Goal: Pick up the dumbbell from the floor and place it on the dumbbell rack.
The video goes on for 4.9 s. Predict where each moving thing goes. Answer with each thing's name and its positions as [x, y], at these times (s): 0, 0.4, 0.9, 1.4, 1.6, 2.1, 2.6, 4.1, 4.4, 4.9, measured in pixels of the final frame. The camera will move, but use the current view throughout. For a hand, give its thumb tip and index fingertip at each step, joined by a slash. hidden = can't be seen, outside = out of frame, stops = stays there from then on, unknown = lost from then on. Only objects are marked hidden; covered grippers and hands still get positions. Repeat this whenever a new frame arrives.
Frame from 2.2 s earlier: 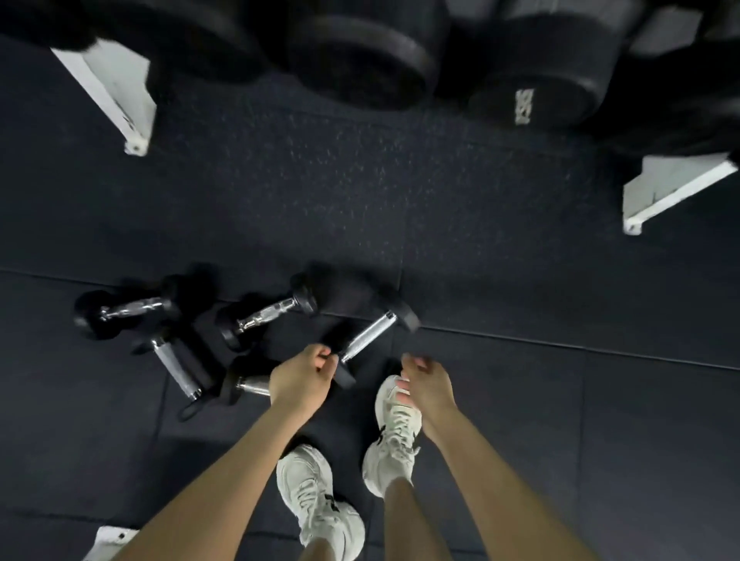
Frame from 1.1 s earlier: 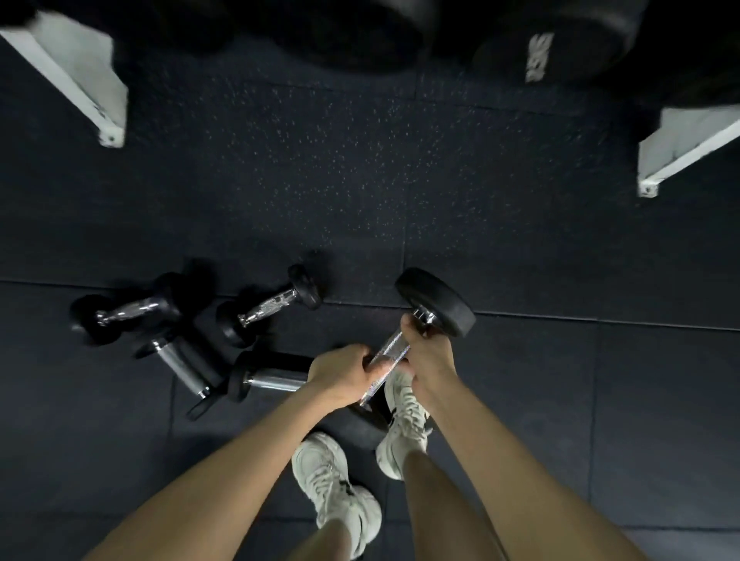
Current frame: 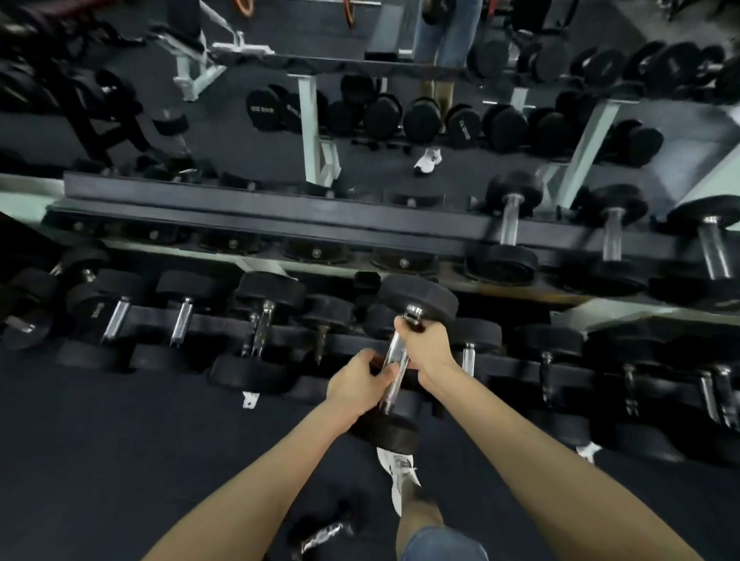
larger black dumbbell with straight chrome handle: [399, 364] [408, 249] [407, 222] [411, 223] [411, 223] [410, 216] stops
small black dumbbell with contoured chrome handle: [324, 536] [324, 536] [324, 536] [324, 536] [324, 536] [324, 536] [324, 536] [322, 539] [310, 544] outside
left hand: [398, 359]/[381, 363] [407, 243]/[396, 254] [408, 216]/[398, 227] [411, 217]/[403, 227] [411, 217]/[400, 231] [289, 318]/[291, 326] outside [322, 544]/[316, 547] [311, 552]/[306, 538] outside
right hand: [395, 319]/[395, 324] [401, 220]/[403, 227] [401, 199]/[402, 205] [405, 199]/[406, 207] [406, 197]/[414, 212] [334, 289]/[336, 288] outside [324, 520]/[325, 521] [310, 521]/[310, 527] [225, 529]/[223, 543]

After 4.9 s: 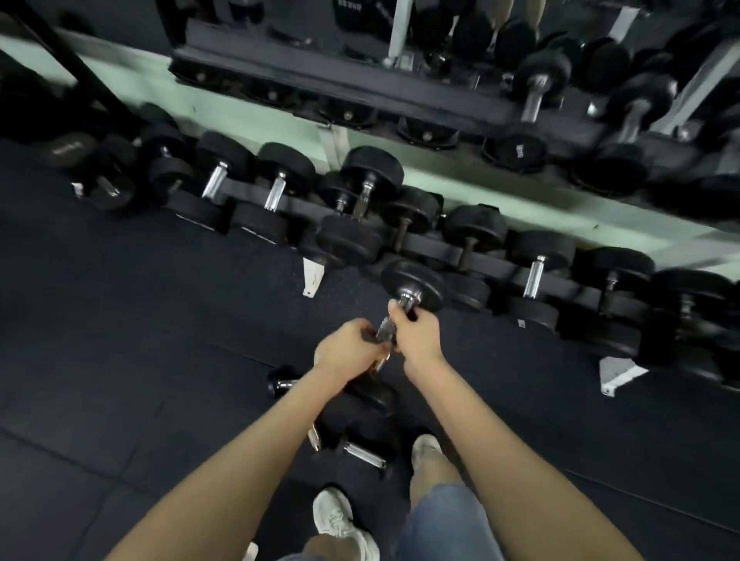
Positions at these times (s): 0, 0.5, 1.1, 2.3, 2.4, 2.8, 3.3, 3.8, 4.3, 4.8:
small black dumbbell with contoured chrome handle: [387, 335] [416, 178] [443, 96] stops
small black dumbbell with straight chrome handle: [365, 456] [365, 456] [365, 456] [365, 456] [365, 456] [365, 456] [365, 456] [365, 456] [362, 450] [365, 428]
left hand: [392, 341]/[377, 335] [424, 180]/[410, 181] [449, 90]/[437, 96] [397, 91]/[391, 94] [379, 110]/[374, 114] [312, 269]/[309, 271] [323, 415]/[324, 431] [352, 443]/[352, 453] [359, 445]/[353, 447] [364, 416]/[355, 415]
right hand: [388, 302]/[386, 310] [417, 139]/[414, 157] [441, 74]/[440, 83] [432, 83]/[437, 83] [417, 104]/[420, 104] [365, 276]/[367, 279] [375, 416]/[378, 423] [369, 444]/[376, 437] [366, 458]/[374, 457] [366, 438]/[374, 443]

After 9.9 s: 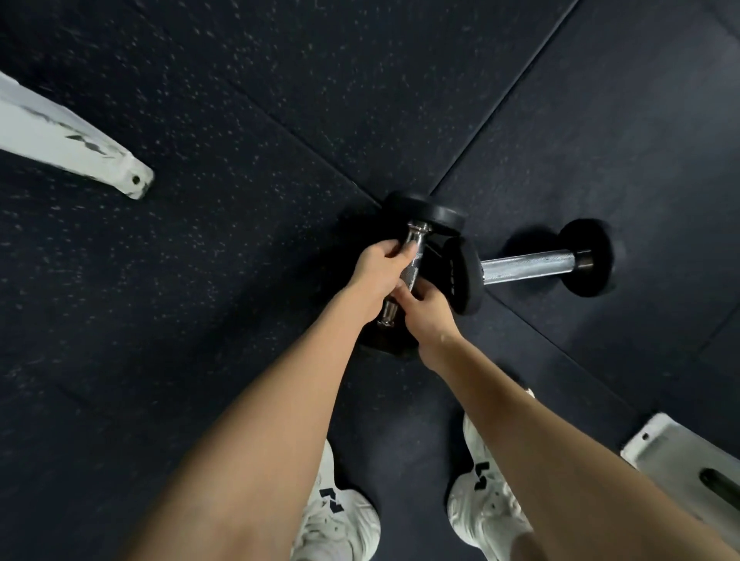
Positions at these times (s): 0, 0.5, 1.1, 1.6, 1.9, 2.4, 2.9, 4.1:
small black dumbbell with contoured chrome handle: [404, 275] [357, 364] hidden hidden hidden hidden hidden hidden
left hand: [414, 243]/[409, 241] [358, 290]/[366, 303] unknown
right hand: [394, 280]/[395, 277] [336, 365]/[340, 396] unknown

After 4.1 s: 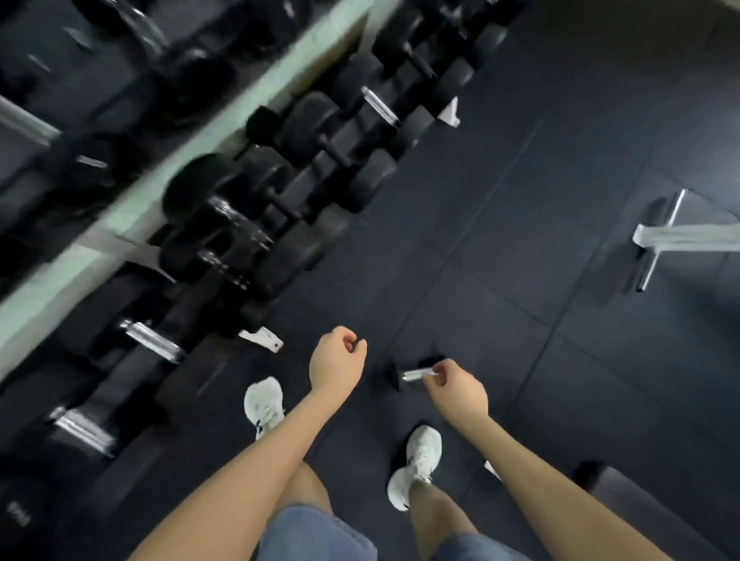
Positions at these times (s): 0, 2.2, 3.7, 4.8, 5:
small black dumbbell with straight chrome handle: [419, 374] [420, 378] outside outside outside
left hand: [363, 339]/[356, 340] [418, 366]/[418, 369] outside outside outside
right hand: [426, 371]/[434, 371] [426, 387]/[439, 386] outside outside outside

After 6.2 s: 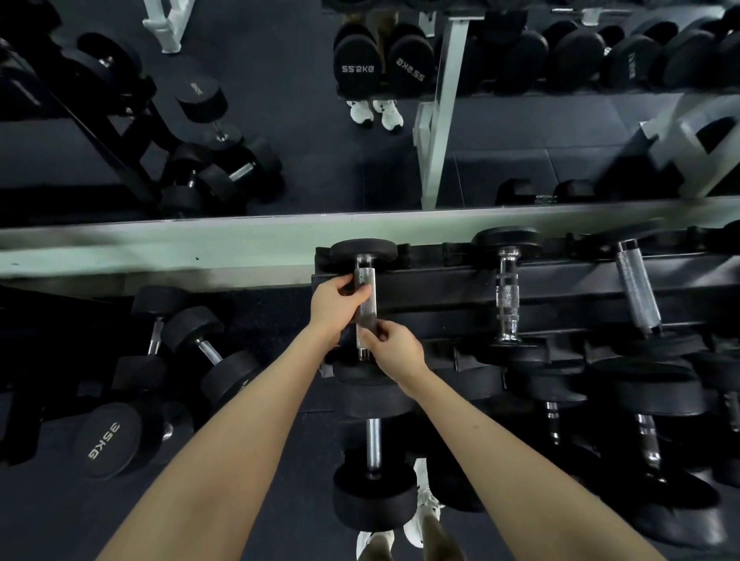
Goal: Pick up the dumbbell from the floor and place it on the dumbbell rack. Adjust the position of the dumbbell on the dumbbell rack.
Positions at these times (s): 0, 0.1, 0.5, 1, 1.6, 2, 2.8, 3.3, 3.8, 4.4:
left hand: [368, 287]/[355, 274] [367, 287]/[354, 280] [457, 290]/[454, 294] [521, 276]/[514, 276] [516, 281]/[512, 282] [506, 281]/[506, 285] [645, 260]/[612, 253] [650, 265]/[625, 255] [641, 267]/[625, 265] outside
right hand: [361, 326]/[365, 323] [372, 325]/[383, 317] [539, 317]/[541, 318] [501, 316]/[497, 314] [499, 321]/[495, 318] [591, 324]/[584, 321] [653, 323]/[644, 329] [654, 329]/[660, 337] outside/[728, 342] outside

